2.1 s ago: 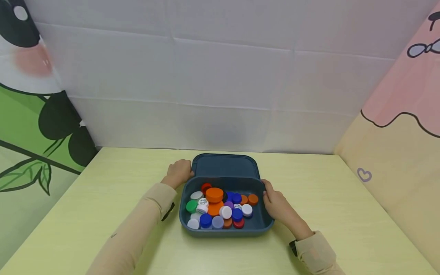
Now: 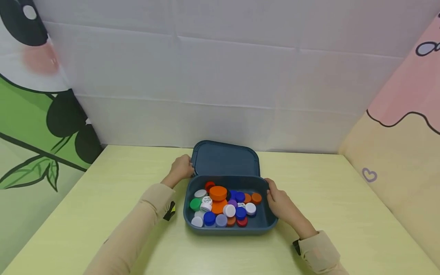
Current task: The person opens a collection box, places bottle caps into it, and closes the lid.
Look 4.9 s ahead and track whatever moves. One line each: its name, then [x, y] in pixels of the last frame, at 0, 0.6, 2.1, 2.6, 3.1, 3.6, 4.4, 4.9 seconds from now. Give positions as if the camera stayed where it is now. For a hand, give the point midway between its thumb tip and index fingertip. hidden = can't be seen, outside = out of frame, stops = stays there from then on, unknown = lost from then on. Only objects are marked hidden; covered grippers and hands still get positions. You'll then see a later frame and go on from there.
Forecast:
dark blue plastic box lid: [225, 161] [226, 157] [231, 147] [232, 144] [232, 149] [233, 157] [235, 181] [235, 187]
left hand: [183, 167] [185, 160] [186, 149] [187, 147] [186, 153] [185, 161] [186, 182] [186, 188]
right hand: [259, 184] [259, 185] [261, 150] [261, 148] [263, 153] [264, 160] [264, 183] [265, 187]

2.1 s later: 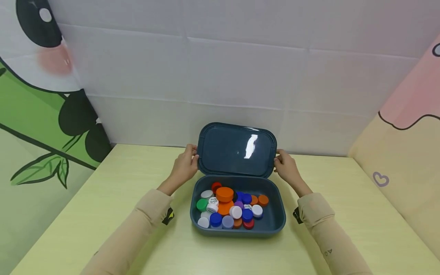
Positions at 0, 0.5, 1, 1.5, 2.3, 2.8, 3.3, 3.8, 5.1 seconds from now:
dark blue plastic box lid: [237, 150] [238, 148] [238, 153] [238, 161] [240, 186] [239, 193] [239, 195] stops
left hand: [192, 151] [193, 149] [192, 155] [191, 164] [191, 185] [191, 191] [191, 192] [199, 190] [203, 198]
right hand: [268, 154] [269, 153] [271, 158] [271, 166] [271, 189] [271, 193] [273, 193] [265, 186] [264, 196]

